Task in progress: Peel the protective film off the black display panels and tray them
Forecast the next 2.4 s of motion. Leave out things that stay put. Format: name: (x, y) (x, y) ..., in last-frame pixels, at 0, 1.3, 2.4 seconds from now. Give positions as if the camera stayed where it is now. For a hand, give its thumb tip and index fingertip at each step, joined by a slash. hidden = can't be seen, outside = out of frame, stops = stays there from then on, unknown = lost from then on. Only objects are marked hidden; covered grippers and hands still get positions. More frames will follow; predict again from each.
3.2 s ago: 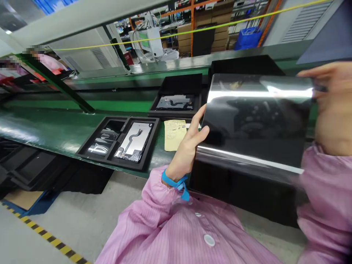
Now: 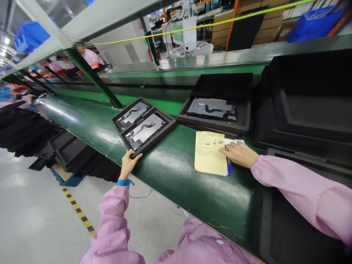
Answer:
black display panel with silver back: (133, 114) (145, 94) (128, 97)
black two-slot foam tray: (143, 125) (153, 97) (134, 102)
blue ballpoint pen: (228, 161) (227, 154) (209, 158)
left hand: (141, 153)/(133, 156) (164, 111)/(162, 108) (183, 111)/(182, 110)
right hand: (228, 151)/(225, 153) (202, 146)/(213, 155) (231, 130)/(240, 124)

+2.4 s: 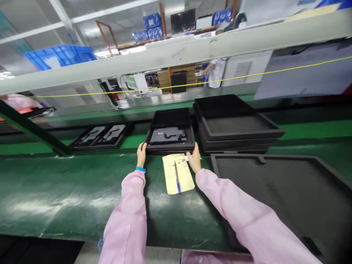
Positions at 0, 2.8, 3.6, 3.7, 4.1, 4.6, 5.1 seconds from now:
left hand: (147, 143)/(146, 142) (228, 168)/(224, 164) (195, 195)/(194, 190) (198, 196)/(198, 193) (207, 207)/(220, 214) (192, 196)/(198, 194) (189, 193)/(187, 190)
right hand: (186, 149)/(190, 143) (248, 243)/(239, 234) outside/(216, 257) outside/(215, 259) outside (213, 257)/(204, 250) (215, 261)/(210, 254)

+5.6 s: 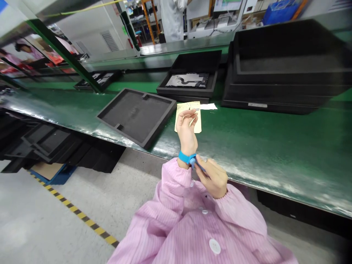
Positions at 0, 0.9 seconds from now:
left hand: (191, 118)/(189, 114) (208, 125)/(218, 124)
right hand: (197, 164)/(194, 157) (192, 170)/(191, 171)

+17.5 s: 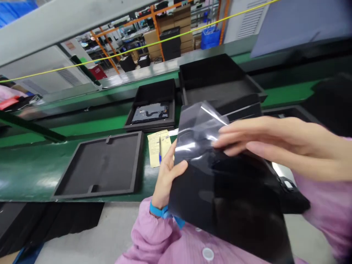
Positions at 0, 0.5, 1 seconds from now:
black display panel: (225, 183) (221, 162) (237, 157)
clear protective film: (206, 132) (197, 128) (190, 116)
left hand: (190, 159)/(182, 135) (170, 148)/(170, 135) (165, 146)/(165, 129)
right hand: (257, 151)/(225, 139) (237, 112)/(250, 124) (243, 104)/(250, 117)

